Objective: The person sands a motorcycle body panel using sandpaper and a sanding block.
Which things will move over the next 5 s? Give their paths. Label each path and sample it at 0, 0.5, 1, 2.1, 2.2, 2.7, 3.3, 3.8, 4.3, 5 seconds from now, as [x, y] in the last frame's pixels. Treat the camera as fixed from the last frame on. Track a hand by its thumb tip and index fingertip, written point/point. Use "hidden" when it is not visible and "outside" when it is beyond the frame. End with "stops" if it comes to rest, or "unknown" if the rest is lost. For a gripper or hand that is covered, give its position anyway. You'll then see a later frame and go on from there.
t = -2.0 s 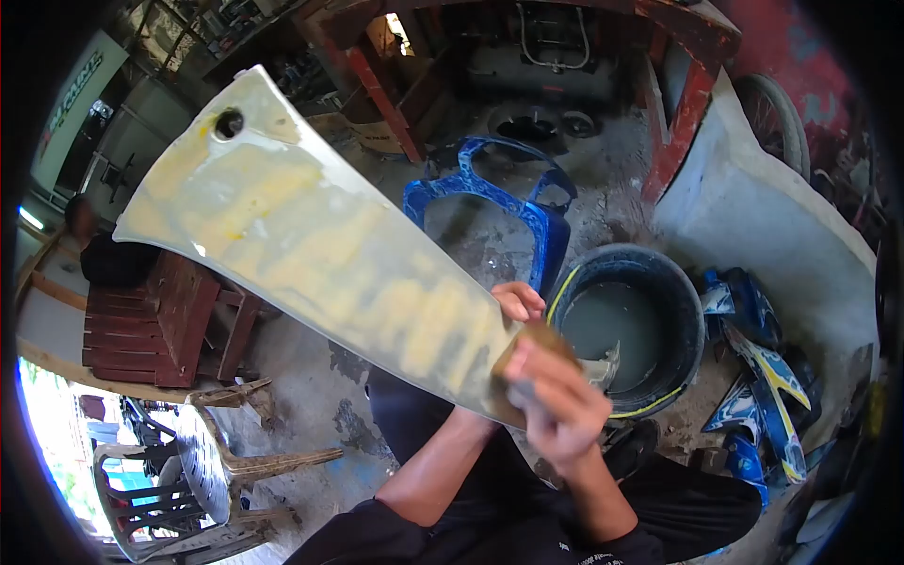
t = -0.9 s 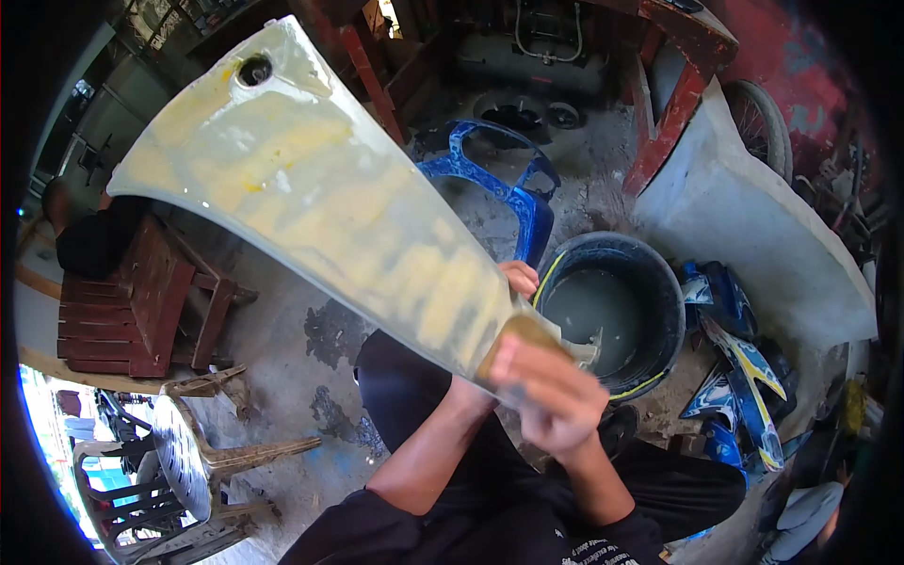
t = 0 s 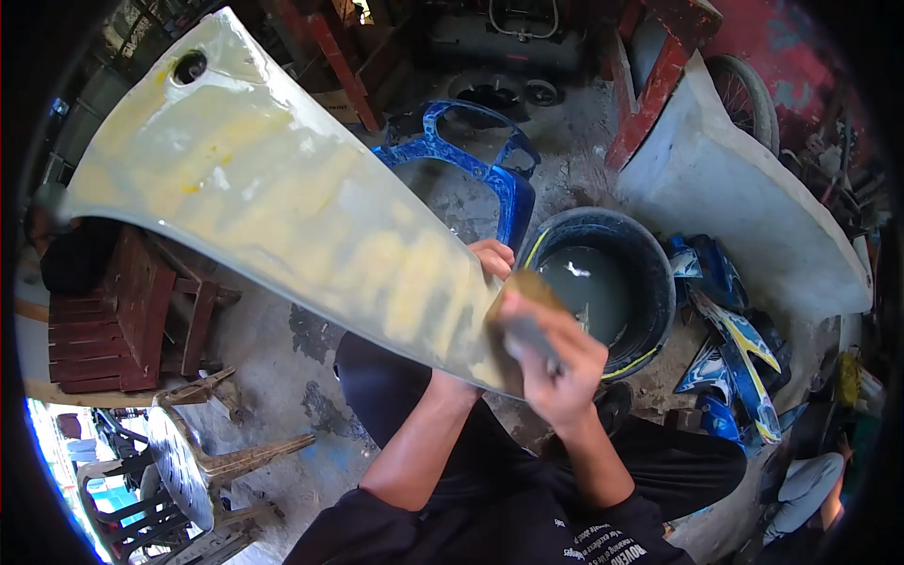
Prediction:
grey and yellow motorcycle body panel: [339, 233] [339, 236] [333, 238] [330, 248] [332, 248] [336, 244] [339, 239] [345, 243] [356, 248] [362, 256]
folded tan sandpaper: [524, 314] [531, 302] [527, 309] [527, 322] [534, 328] [539, 339] [526, 328] [536, 321] [537, 312] [544, 322]
left hand: [499, 304]/[494, 271] [497, 303]/[499, 272] [502, 305]/[494, 268] [471, 283]/[486, 248] [472, 282]/[487, 248] [489, 287]/[499, 258] [499, 290]/[516, 262] [496, 290]/[510, 264] [499, 290]/[515, 259] [469, 281]/[491, 244]
right hand: [506, 342]/[507, 317] [520, 323]/[516, 307] [517, 336]/[513, 314] [503, 350]/[500, 332] [513, 351]/[512, 333] [518, 359]/[517, 343] [505, 350]/[501, 333] [504, 348]/[505, 328] [510, 344]/[511, 323] [518, 347]/[519, 326]

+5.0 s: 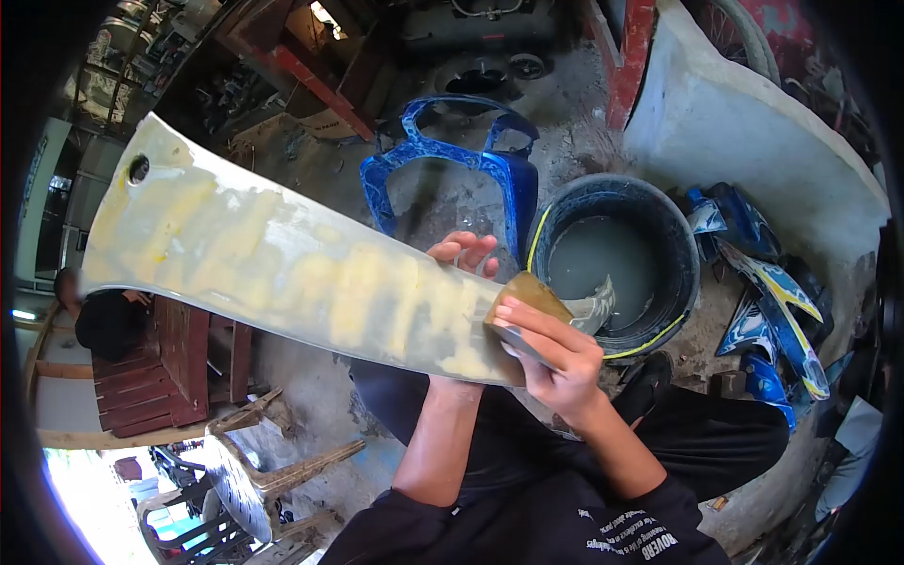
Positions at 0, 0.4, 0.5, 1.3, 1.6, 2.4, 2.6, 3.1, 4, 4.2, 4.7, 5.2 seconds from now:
grey and yellow motorcycle body panel: [325, 282] [325, 278] [325, 279] [317, 257] [317, 265] [309, 263] [303, 282] [291, 279] [317, 248] [319, 249] [329, 258] [335, 247]
folded tan sandpaper: [527, 314] [516, 303] [517, 304] [463, 270] [479, 295] [376, 337] [420, 333] [416, 334] [267, 250] [370, 285] [392, 271] [391, 259]
left hand: [429, 287]/[452, 244] [438, 289]/[454, 243] [434, 290]/[457, 240] [460, 270]/[468, 253] [449, 270]/[467, 254] [430, 286]/[446, 277] [425, 286]/[445, 284] [433, 288]/[459, 290] [483, 286]/[503, 259] [477, 277]/[500, 250] [469, 243]/[495, 212] [479, 235]/[508, 207]
right hand: [505, 341]/[498, 322] [503, 328]/[492, 312] [505, 331]/[494, 314] [449, 304]/[426, 273] [466, 328]/[444, 302] [387, 360]/[347, 346] [424, 371]/[380, 351] [411, 375]/[385, 354] [271, 302]/[220, 270] [376, 340]/[337, 311] [389, 309]/[348, 268] [392, 303]/[360, 271]

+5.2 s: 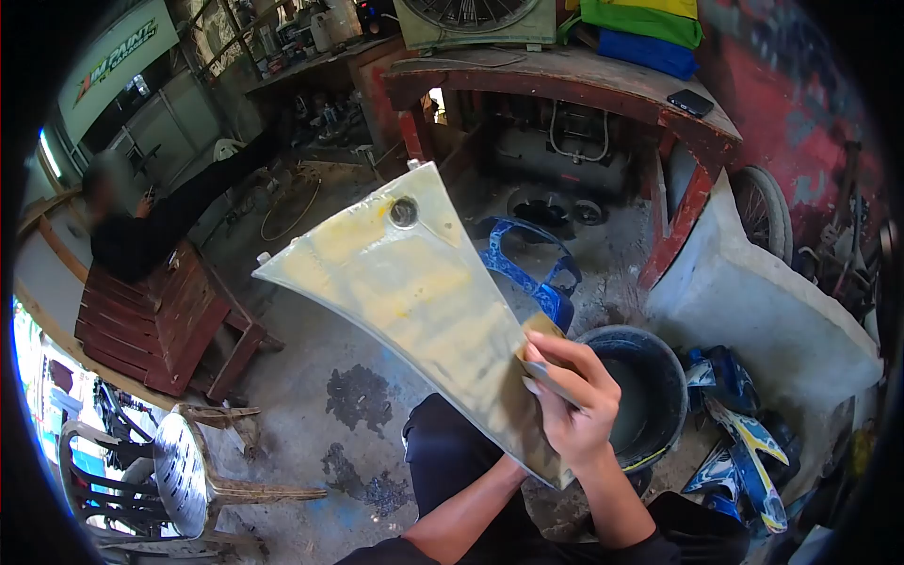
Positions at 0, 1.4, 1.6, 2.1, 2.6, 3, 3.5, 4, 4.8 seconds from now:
grey and yellow motorcycle body panel: [449, 322] [438, 351] [435, 351] [436, 356] [437, 355] [439, 354] [437, 356] [441, 353] [452, 352]
folded tan sandpaper: [545, 350] [537, 326] [540, 335] [553, 325] [553, 345] [552, 336] [551, 330] [557, 324] [556, 345]
left hand: [565, 352]/[584, 338] [564, 355]/[584, 344] [568, 357]/[588, 346] [566, 370]/[587, 360] [565, 368]/[587, 356] [565, 370]/[588, 359] [563, 373]/[586, 364] [555, 375]/[582, 365] [554, 365]/[584, 353]
right hand: [528, 377]/[529, 351] [533, 355]/[531, 326] [535, 365]/[533, 339] [548, 358]/[547, 331] [546, 376]/[546, 351] [552, 369]/[544, 339] [554, 364]/[546, 337] [562, 354]/[554, 325] [559, 378]/[541, 352]

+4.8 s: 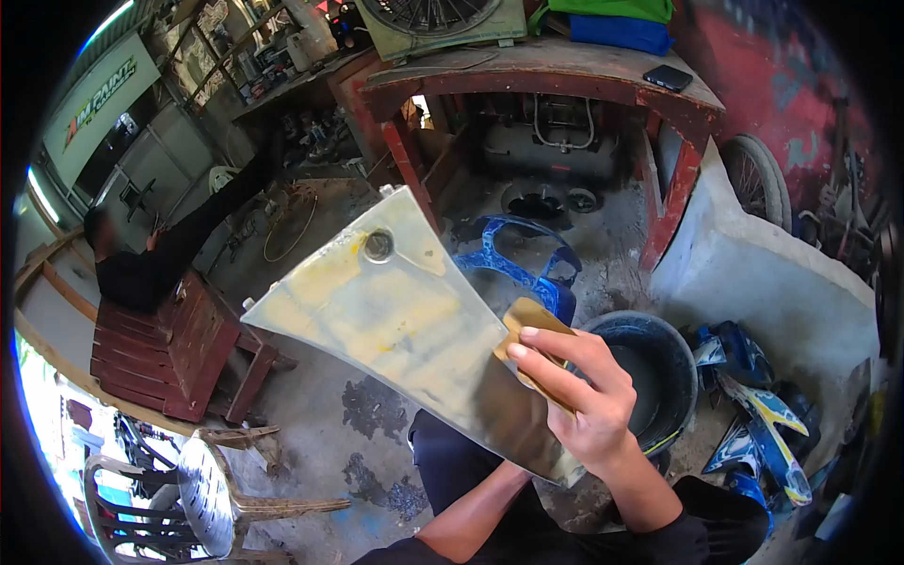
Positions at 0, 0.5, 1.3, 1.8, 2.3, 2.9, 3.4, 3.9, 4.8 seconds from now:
grey and yellow motorcycle body panel: [441, 356] [456, 362] [453, 349] [443, 350] [448, 350] [435, 350] [447, 354] [451, 350] [458, 343]
folded tan sandpaper: [534, 342] [545, 317] [515, 363] [521, 372] [518, 345] [519, 355] [498, 299] [479, 280] [463, 311]
left hand: [541, 360]/[572, 346] [540, 374]/[573, 360] [531, 375]/[570, 359] [531, 378]/[572, 363] [534, 390]/[573, 375] [533, 399]/[573, 385] [525, 397]/[567, 383] [510, 393]/[555, 376] [492, 383]/[543, 363]
right hand: [542, 374]/[518, 351] [547, 359]/[531, 329] [523, 375]/[502, 334] [523, 384]/[508, 351] [531, 362]/[515, 324] [530, 368]/[512, 336] [509, 317]/[487, 272] [513, 322]/[466, 257] [475, 349]/[438, 293]

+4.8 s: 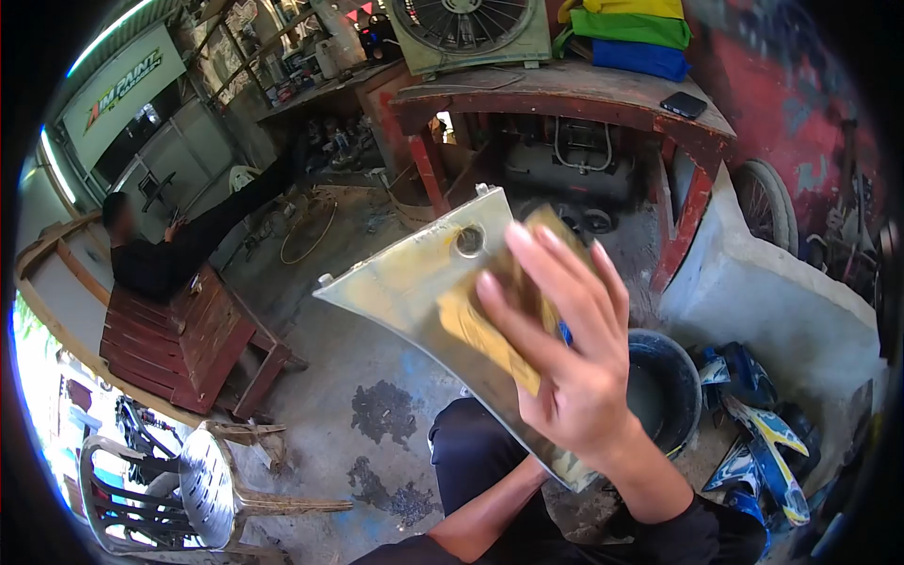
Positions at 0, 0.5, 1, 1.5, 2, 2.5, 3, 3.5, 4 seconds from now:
grey and yellow motorcycle body panel: [487, 343] [493, 337] [501, 332] [495, 329] [497, 330] [474, 328] [471, 323] [447, 332] [503, 364]
folded tan sandpaper: [506, 308] [544, 364] [502, 347] [556, 397] [571, 400] [533, 409] [536, 376] [517, 374] [605, 416]
left hand: [517, 381]/[562, 365] [496, 387]/[546, 367] [504, 387]/[553, 370] [517, 406]/[567, 390] [523, 410]/[571, 395] [522, 425]/[569, 413] [569, 408]/[583, 406] [551, 381]/[568, 387] [528, 333]/[532, 350]
right hand: [513, 341]/[486, 291] [531, 414]/[526, 383] [463, 374]/[455, 318] [531, 437]/[528, 415] [539, 430]/[543, 408] [535, 427]/[509, 408] [528, 407]/[511, 373] [508, 416]/[500, 372] [589, 441]/[596, 417]

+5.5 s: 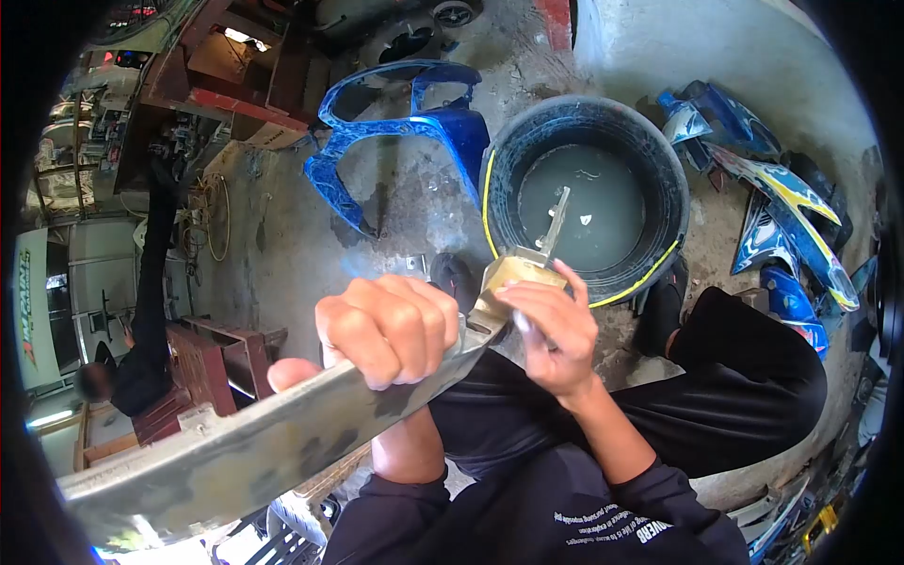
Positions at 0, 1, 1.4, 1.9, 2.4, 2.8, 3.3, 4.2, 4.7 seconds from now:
grey and yellow motorcycle body panel: [332, 417] [332, 391] [330, 391] [339, 393] [364, 396] [368, 388] [367, 377] [357, 414] [352, 415]
folded tan sandpaper: [523, 282] [515, 310] [528, 287] [518, 270] [521, 282] [533, 269] [535, 267] [528, 295] [530, 295]
left hand: [249, 380]/[380, 392] [220, 342]/[336, 367] [224, 339]/[338, 362] [228, 344]/[343, 365] [244, 369]/[375, 382] [256, 365]/[385, 378] [260, 331]/[390, 359] [257, 380]/[382, 391] [256, 380]/[383, 389]
right hand: [518, 317]/[504, 305] [507, 358]/[504, 313] [519, 339]/[522, 302] [515, 310]/[510, 282] [523, 310]/[515, 293] [530, 302]/[527, 291] [536, 296]/[532, 282] [527, 323]/[521, 316] [533, 320]/[528, 310]

